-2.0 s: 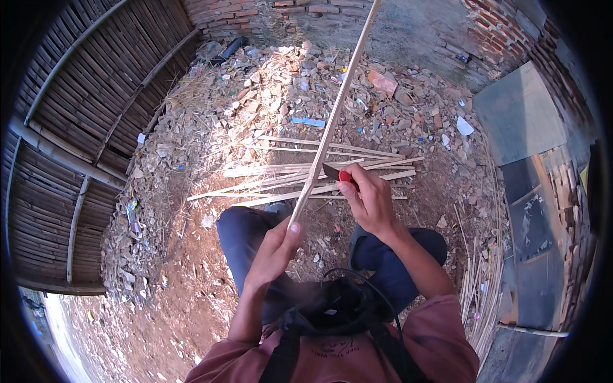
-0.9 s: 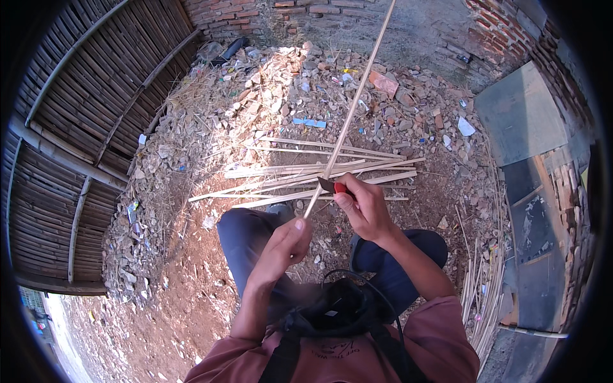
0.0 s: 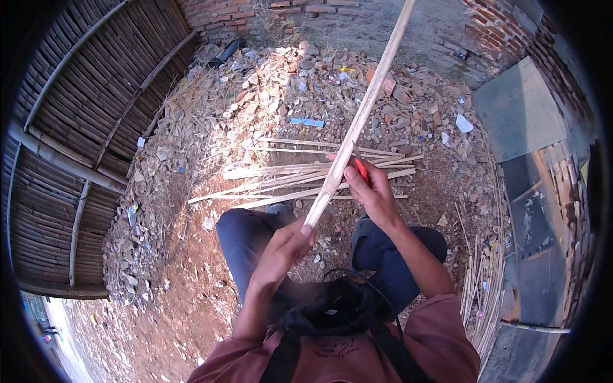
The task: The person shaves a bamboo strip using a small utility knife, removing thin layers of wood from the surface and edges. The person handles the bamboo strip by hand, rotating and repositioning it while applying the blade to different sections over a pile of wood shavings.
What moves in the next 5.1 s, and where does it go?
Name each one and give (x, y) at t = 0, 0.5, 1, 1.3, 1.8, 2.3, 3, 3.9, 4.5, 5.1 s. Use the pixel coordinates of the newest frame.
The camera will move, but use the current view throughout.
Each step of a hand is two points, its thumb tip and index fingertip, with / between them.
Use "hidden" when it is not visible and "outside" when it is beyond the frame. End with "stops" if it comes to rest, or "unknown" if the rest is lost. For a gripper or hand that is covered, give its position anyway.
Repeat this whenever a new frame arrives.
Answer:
long bamboo strip: (352, 136) (346, 140) (336, 132) (332, 134) (333, 133) (336, 133) (344, 180) (349, 153) (337, 134) (337, 141)
red utility knife: (361, 169) (350, 187) (336, 197) (332, 197) (333, 194) (346, 173) (407, 123) (366, 165) (329, 199) (341, 184)
left hand: (308, 225)/(315, 243) (322, 216)/(311, 199) (325, 217)/(317, 212) (322, 208)/(308, 215) (320, 207)/(305, 217) (315, 215)/(299, 225) (309, 252)/(293, 256) (318, 225)/(312, 226) (314, 215)/(307, 222) (301, 213)/(301, 224)
right hand: (344, 172)/(333, 164) (322, 194)/(324, 190) (323, 207)/(336, 195) (320, 207)/(332, 196) (320, 203)/(336, 194) (331, 182)/(343, 175) (404, 117)/(393, 120) (362, 163)/(343, 166) (316, 207)/(332, 198) (328, 190)/(342, 185)

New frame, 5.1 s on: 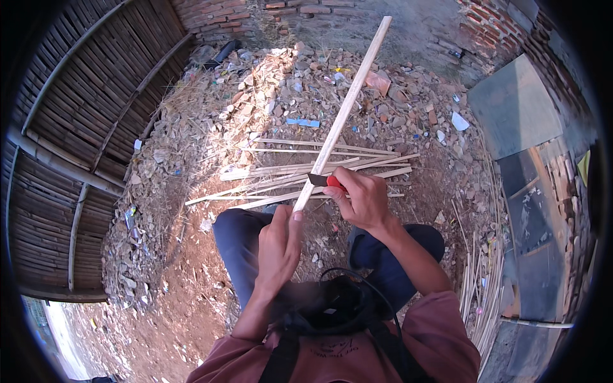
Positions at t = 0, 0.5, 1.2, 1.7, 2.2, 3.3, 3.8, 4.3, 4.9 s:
long bamboo strip: (331, 140) (339, 147) (328, 186) (305, 182) (322, 156) (323, 160) (320, 154) (318, 143) (318, 140)
red utility knife: (335, 182) (354, 157) (375, 121) (405, 143) (366, 153) (387, 162) (394, 128) (313, 203) (311, 211)
left hand: (296, 212)/(297, 223) (302, 223)/(301, 233) (288, 258)/(286, 271) (271, 261)/(269, 272) (296, 229)/(296, 235) (293, 222)/(295, 203) (293, 218)/(291, 201) (309, 219)/(303, 214) (309, 221)/(294, 210)
right hand: (323, 189)/(337, 183) (339, 165)/(351, 164) (369, 120)/(371, 121) (385, 136)/(395, 145) (346, 146)/(333, 138) (373, 165)/(383, 166) (385, 130)/(387, 133) (304, 214)/(315, 203) (304, 218)/(314, 208)

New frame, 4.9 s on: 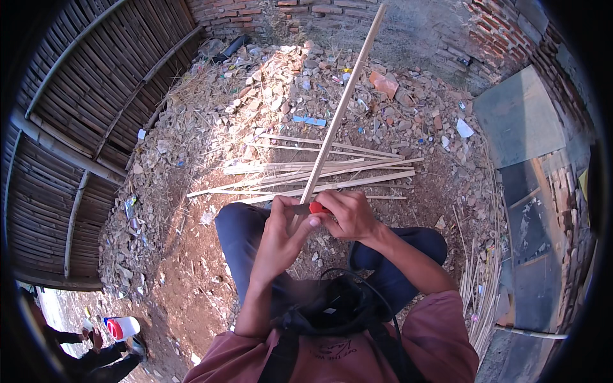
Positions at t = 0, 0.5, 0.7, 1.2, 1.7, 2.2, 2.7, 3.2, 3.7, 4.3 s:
long bamboo strip: (329, 137) (329, 136) (331, 137) (332, 136) (331, 137) (318, 139) (326, 135) (326, 134) (325, 136) (329, 170)
red utility knife: (318, 208) (318, 206) (319, 203) (320, 201) (323, 192) (393, 131) (317, 202) (318, 194) (318, 189) (366, 131)
left hand: (316, 217)/(302, 206) (315, 214)/(296, 215) (315, 211)/(296, 213) (316, 209)/(295, 213) (317, 201)/(295, 206) (306, 219)/(291, 223) (315, 213)/(306, 219) (312, 205)/(303, 212) (309, 204)/(302, 211) (302, 235)/(295, 248)
right hand: (311, 214)/(322, 205) (310, 214)/(321, 206) (309, 214)/(323, 204) (309, 211)/(326, 203) (318, 196)/(330, 190) (388, 132)/(384, 138) (312, 210)/(321, 201) (310, 205)/(321, 199) (312, 197)/(324, 190) (362, 132)/(368, 134)

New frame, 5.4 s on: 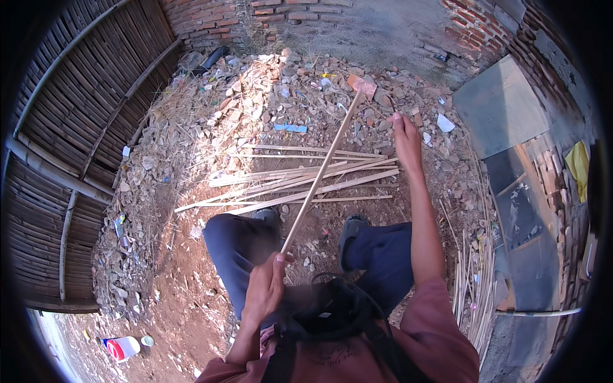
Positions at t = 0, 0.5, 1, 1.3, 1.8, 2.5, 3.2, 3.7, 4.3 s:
long bamboo strip: (315, 185) (309, 140) (311, 141) (307, 145) (308, 171) (306, 152) (306, 150) (311, 188) (311, 172)
red utility knife: (397, 119) (315, 189) (306, 200) (303, 200) (343, 144) (318, 183) (300, 199) (353, 125) (352, 151)
left hand: (279, 254)/(288, 263) (281, 220)/(291, 223) (296, 217)/(294, 218) (293, 216)/(291, 219) (286, 243)/(281, 249) (278, 227)/(289, 229) (286, 222)/(283, 228) (284, 256)/(280, 262) (281, 248)/(281, 246)
right hand: (394, 116)/(390, 123) (305, 197)/(317, 191) (297, 211)/(309, 202) (294, 210)/(308, 201) (339, 144)/(345, 146) (309, 190)/(316, 182) (292, 210)/(306, 200) (352, 125)/(357, 126) (336, 144)/(324, 136)

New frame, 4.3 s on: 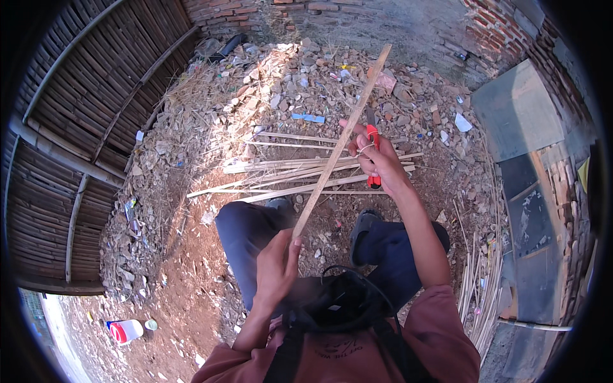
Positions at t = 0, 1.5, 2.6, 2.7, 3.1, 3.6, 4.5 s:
long bamboo strip: (331, 162) (325, 133) (318, 133) (317, 134) (328, 166) (326, 168) (339, 146)
red utility knife: (374, 144) (366, 144) (319, 190) (318, 190) (368, 133) (393, 135) (334, 200)
left hand: (296, 238)/(296, 236) (298, 206)/(320, 217) (298, 207)/(298, 215) (298, 208)/(297, 217) (303, 236)/(297, 243) (294, 237)/(299, 241) (313, 222)/(312, 216)
right hand: (359, 135)/(346, 127) (359, 150)/(360, 149) (308, 200)/(321, 188) (309, 198)/(322, 188) (360, 133)/(367, 132) (383, 117)/(368, 123) (323, 213)/(336, 197)

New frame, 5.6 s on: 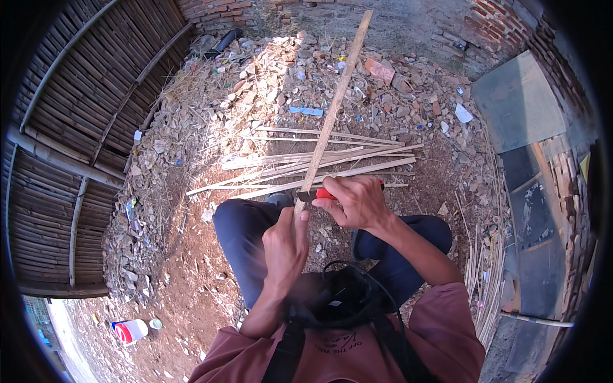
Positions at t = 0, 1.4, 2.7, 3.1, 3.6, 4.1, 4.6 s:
long bamboo strip: (325, 136) (329, 138) (333, 162) (334, 180) (306, 184) (313, 130) (328, 134)
red utility knife: (325, 193) (323, 201) (374, 128) (399, 105) (415, 108) (331, 181) (321, 200)
left hand: (305, 212)/(301, 217) (316, 215)/(300, 223) (313, 228)/(301, 233) (307, 248)/(294, 253) (286, 246)/(276, 247) (293, 217)/(296, 215) (303, 216)/(306, 214)
right hand: (315, 200)/(331, 191) (313, 211)/(328, 199) (362, 136)/(371, 137) (391, 107)/(395, 110) (409, 107)/(413, 107) (325, 190)/(327, 173) (314, 211)/(323, 196)

